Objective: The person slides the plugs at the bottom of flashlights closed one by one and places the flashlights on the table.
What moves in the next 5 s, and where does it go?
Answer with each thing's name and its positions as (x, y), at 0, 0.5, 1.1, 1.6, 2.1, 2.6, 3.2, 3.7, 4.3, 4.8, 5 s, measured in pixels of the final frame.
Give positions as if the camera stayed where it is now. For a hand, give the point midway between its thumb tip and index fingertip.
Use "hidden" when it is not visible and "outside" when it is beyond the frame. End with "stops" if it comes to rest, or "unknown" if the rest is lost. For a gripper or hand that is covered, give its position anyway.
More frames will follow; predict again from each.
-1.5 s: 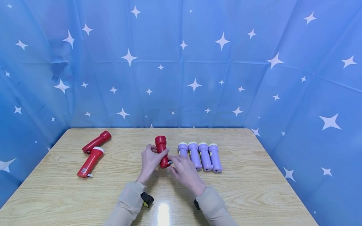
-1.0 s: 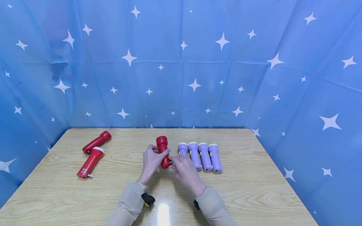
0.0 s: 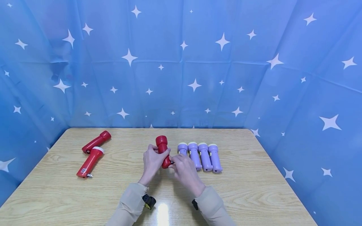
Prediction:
dark red flashlight: (163, 152) (164, 151) (164, 152) (165, 152) (165, 152) (165, 153) (168, 154) (172, 156) stops
left hand: (168, 150) (169, 150) (169, 150) (168, 150) (169, 150) (169, 151) (173, 153) (177, 154) stops
right hand: (173, 163) (174, 163) (174, 164) (173, 164) (174, 165) (175, 165) (176, 166) (193, 157) (199, 157) stops

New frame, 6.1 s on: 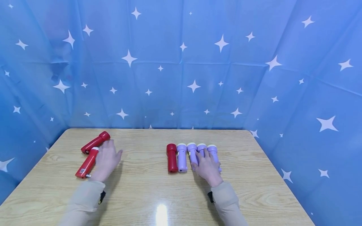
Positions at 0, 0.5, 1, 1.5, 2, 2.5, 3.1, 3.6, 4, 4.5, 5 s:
red flashlight with white rim: (89, 163) (90, 162) (90, 163) (93, 163) (96, 163) (105, 162) (114, 163) (125, 163) (134, 162) (145, 158) (152, 156)
left hand: (120, 147) (95, 159) (95, 162) (98, 165) (101, 165) (109, 164) (119, 164) (131, 164) (140, 162) (150, 158) (157, 154)
right hand: (199, 158) (198, 157) (199, 158) (198, 158) (199, 158) (198, 158) (198, 157) (197, 157) (193, 156) (183, 156) (174, 158)

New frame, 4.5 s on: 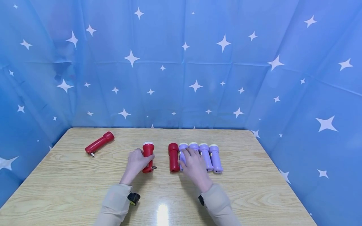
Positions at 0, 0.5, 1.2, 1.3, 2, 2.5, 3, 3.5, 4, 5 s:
red flashlight with white rim: (148, 158) (155, 155) (160, 154) stops
left hand: (152, 157) (159, 154) (164, 152) stops
right hand: (185, 156) (176, 158) (171, 163) stops

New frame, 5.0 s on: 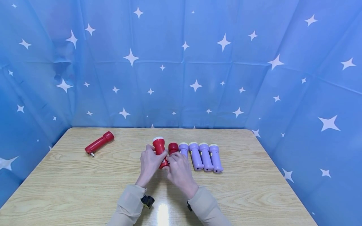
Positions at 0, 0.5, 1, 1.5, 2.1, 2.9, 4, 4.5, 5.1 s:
left hand: (165, 151) (165, 152) (165, 152) (165, 152) (167, 155) (168, 157) (131, 139) (110, 138) (107, 143)
right hand: (170, 162) (169, 163) (169, 164) (168, 164) (184, 155) stops

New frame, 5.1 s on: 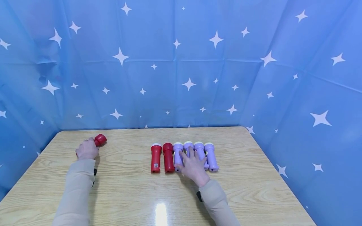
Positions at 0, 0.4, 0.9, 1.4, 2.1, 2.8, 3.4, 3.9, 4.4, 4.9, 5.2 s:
dark red flashlight: (92, 146) (92, 146) (92, 148) (94, 149) (99, 154) (106, 159) (115, 160) (120, 162) (128, 161) (136, 158) (141, 156)
left hand: (99, 146) (100, 146) (101, 147) (102, 149) (108, 154) (114, 157) (122, 157) (128, 158) (135, 158) (143, 154) (147, 153)

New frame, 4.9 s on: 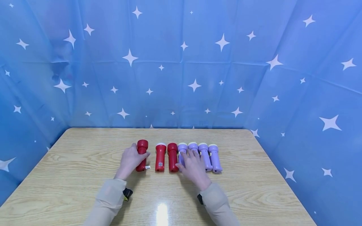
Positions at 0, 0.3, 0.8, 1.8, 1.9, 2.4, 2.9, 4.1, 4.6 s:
dark red flashlight: (141, 156) (146, 154) (153, 151) (157, 151) stops
left hand: (148, 153) (152, 152) (159, 149) (162, 148) stops
right hand: (183, 158) (178, 160) (170, 161) (165, 163) stops

